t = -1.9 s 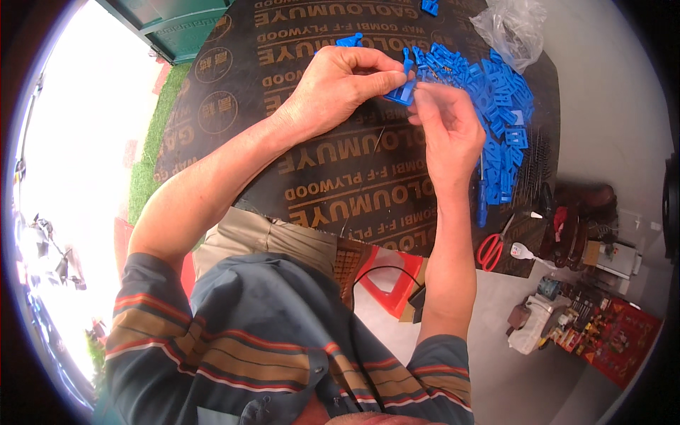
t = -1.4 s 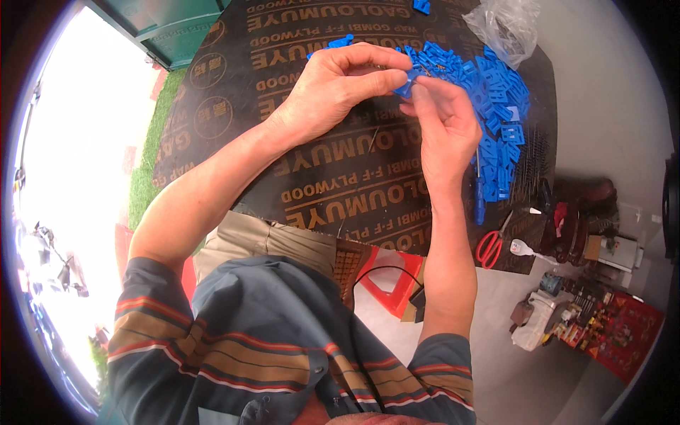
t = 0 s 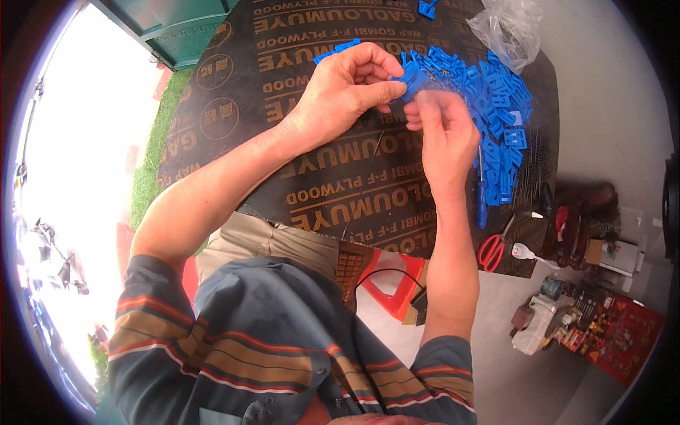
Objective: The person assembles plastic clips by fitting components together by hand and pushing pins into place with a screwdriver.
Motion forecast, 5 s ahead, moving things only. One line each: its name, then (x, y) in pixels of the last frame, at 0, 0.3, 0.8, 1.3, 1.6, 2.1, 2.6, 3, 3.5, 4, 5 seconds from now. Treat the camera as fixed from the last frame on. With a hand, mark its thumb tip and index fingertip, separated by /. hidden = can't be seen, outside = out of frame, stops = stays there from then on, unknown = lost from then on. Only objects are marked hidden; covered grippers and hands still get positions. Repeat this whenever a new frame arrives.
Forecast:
blue plastic clip: (411, 82) (414, 82) (420, 86) (416, 76) (413, 76) (414, 91) (414, 93) (413, 92) (409, 90) (404, 92) (396, 90)
left hand: (401, 89)/(400, 77) (405, 92)/(405, 77) (405, 101)/(416, 65) (403, 81)/(406, 61) (402, 79)/(404, 65) (413, 119)/(424, 72) (412, 122)/(420, 78) (413, 117)/(417, 80) (411, 113)/(416, 78) (407, 117)/(405, 77) (391, 79)/(398, 70)
right hand: (423, 94)/(420, 99) (432, 91)/(418, 99) (437, 93)/(420, 94) (437, 94)/(435, 87) (425, 97)/(427, 87) (432, 94)/(434, 87) (438, 93)/(439, 81) (436, 93)/(433, 88) (430, 94)/(428, 94) (424, 96)/(426, 98) (404, 95)/(412, 96)

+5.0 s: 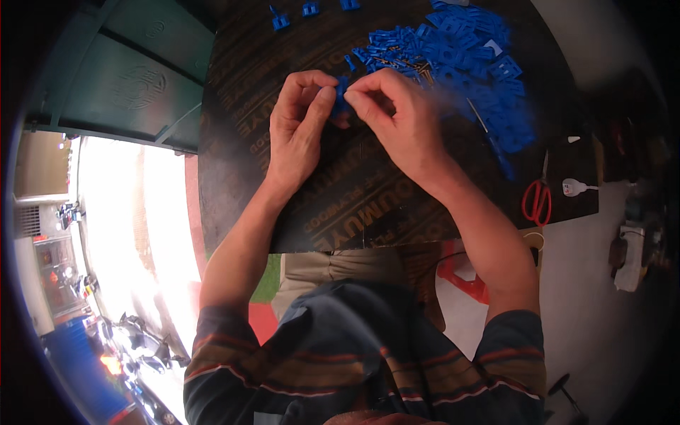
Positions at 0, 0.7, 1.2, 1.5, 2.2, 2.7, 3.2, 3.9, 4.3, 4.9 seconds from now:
blue plastic clip: (341, 98) (333, 95) (341, 97) (345, 99) (339, 97) (339, 102) (341, 104) (346, 101) (349, 98) (355, 91)
left hand: (330, 92)/(334, 80) (325, 96)/(337, 77) (336, 95)/(349, 77) (341, 97)/(353, 82) (332, 97)/(349, 81) (327, 100)/(348, 89) (332, 102)/(349, 90) (334, 96)/(359, 85) (343, 93)/(362, 79) (350, 100)/(363, 69)
right hand: (352, 97)/(360, 93) (355, 103)/(362, 101) (356, 100)/(368, 102) (357, 99)/(374, 105) (360, 105)/(367, 104) (357, 109)/(365, 107) (354, 111)/(366, 113) (357, 109)/(373, 109) (360, 97)/(368, 113) (365, 93)/(369, 108)

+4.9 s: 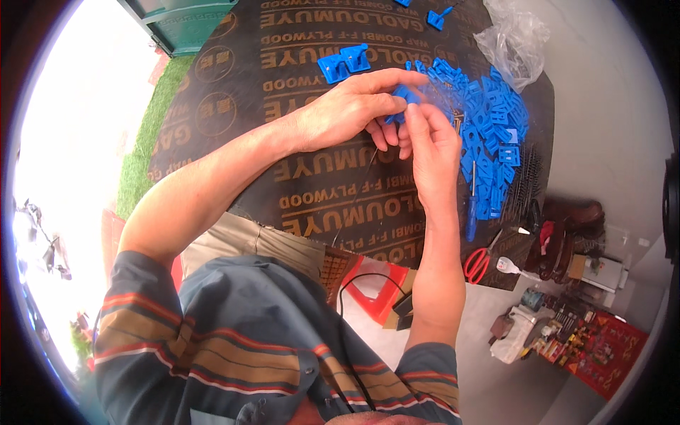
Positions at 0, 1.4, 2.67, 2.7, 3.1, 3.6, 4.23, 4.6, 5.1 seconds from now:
blue plastic clip: (405, 100) (396, 98) (377, 76) (383, 79) (410, 86) (412, 90) stops
left hand: (400, 106)/(422, 86) (384, 98)/(401, 90) (362, 71)/(366, 68) (374, 77)/(377, 74) (396, 94)/(404, 79) (402, 93)/(407, 88) (403, 100)/(405, 90) (405, 101)/(404, 101) (400, 105)/(401, 85)
right hand: (413, 108)/(402, 120) (401, 92)/(381, 105) (396, 88)/(398, 91) (406, 94)/(407, 97) (421, 100)/(420, 102) (424, 102)/(419, 108) (419, 104)/(416, 112) (417, 105)/(414, 114) (418, 105)/(413, 118)

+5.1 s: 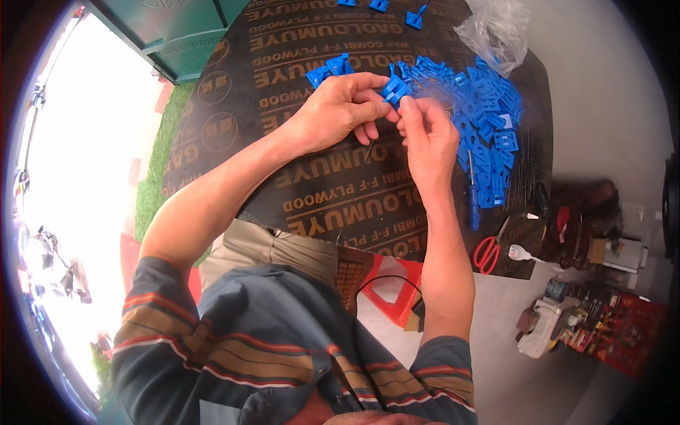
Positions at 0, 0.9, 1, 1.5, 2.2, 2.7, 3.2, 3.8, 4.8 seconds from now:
blue plastic clip: (396, 91) (392, 90) (392, 90) (394, 92) (395, 97) (400, 109) (394, 106) (387, 111) (381, 82)
left hand: (385, 104)/(386, 86) (389, 103)/(385, 90) (388, 102)/(386, 90) (389, 109)/(386, 93) (391, 113)/(388, 112) (392, 113)/(395, 107) (392, 117)/(396, 102) (390, 120)/(390, 102) (379, 78)/(389, 62)
right hand: (403, 102)/(402, 115) (401, 100)/(395, 119) (400, 103)/(395, 117) (401, 105)/(404, 117) (404, 108)/(402, 122) (402, 125)/(401, 92) (398, 115)/(401, 102) (404, 107)/(396, 113) (458, 101)/(456, 100)

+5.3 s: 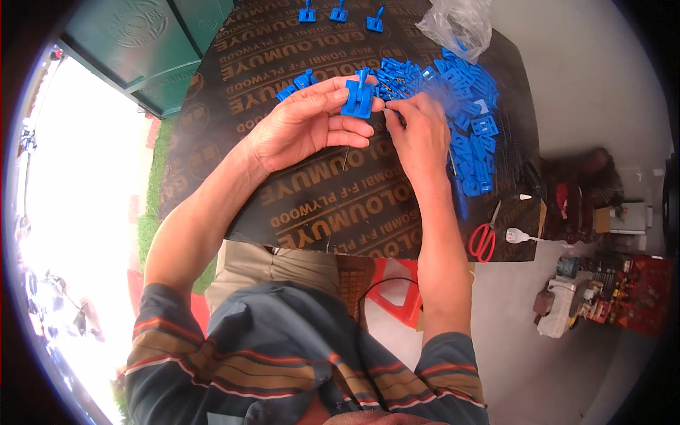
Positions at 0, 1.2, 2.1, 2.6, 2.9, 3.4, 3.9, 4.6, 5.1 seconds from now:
blue plastic clip: (358, 98) (362, 105) (365, 112) (363, 110) (360, 110) stops
left hand: (340, 85)/(368, 79) (351, 103)/(365, 86) (358, 122)/(361, 100) (357, 118)/(358, 98) (354, 119)/(356, 98) (350, 116)/(351, 97) (348, 114)/(352, 96) (349, 117)/(358, 98) (347, 120)/(360, 96)
right hand: (390, 113)/(392, 106) (389, 97)/(388, 98) (384, 103)/(379, 103) (380, 109)/(378, 104) (376, 110)/(375, 104) (366, 114)/(367, 106) (357, 125)/(367, 104) (363, 126)/(370, 107) (369, 118)/(372, 105)

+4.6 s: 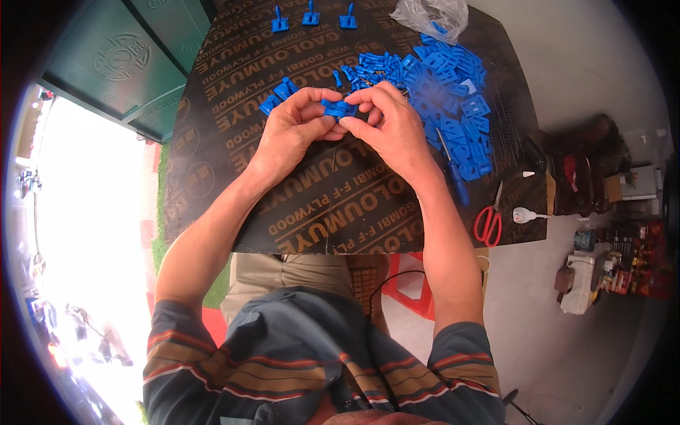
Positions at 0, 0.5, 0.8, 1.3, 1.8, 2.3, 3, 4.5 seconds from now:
blue plastic clip: (339, 109) (336, 108) (337, 115) (340, 114) (335, 103) (325, 93) stops
small brass pin: hidden (336, 121) (339, 180) (339, 180) (388, 208) (369, 164) (339, 97) hidden
left hand: (331, 118)/(339, 97) (330, 120)/(339, 94) (334, 122)/(341, 101) (339, 123)/(343, 105) (332, 110)/(335, 97) (315, 93)/(328, 92) (322, 99)/(322, 87) (307, 90)/(320, 87)
right hand: (347, 124)/(350, 104) (350, 115)/(351, 101) (354, 111)/(353, 105) (358, 111)/(359, 102) (396, 221)/(403, 210) (384, 195)/(391, 192) (343, 101)/(348, 97) (339, 95)/(342, 84)

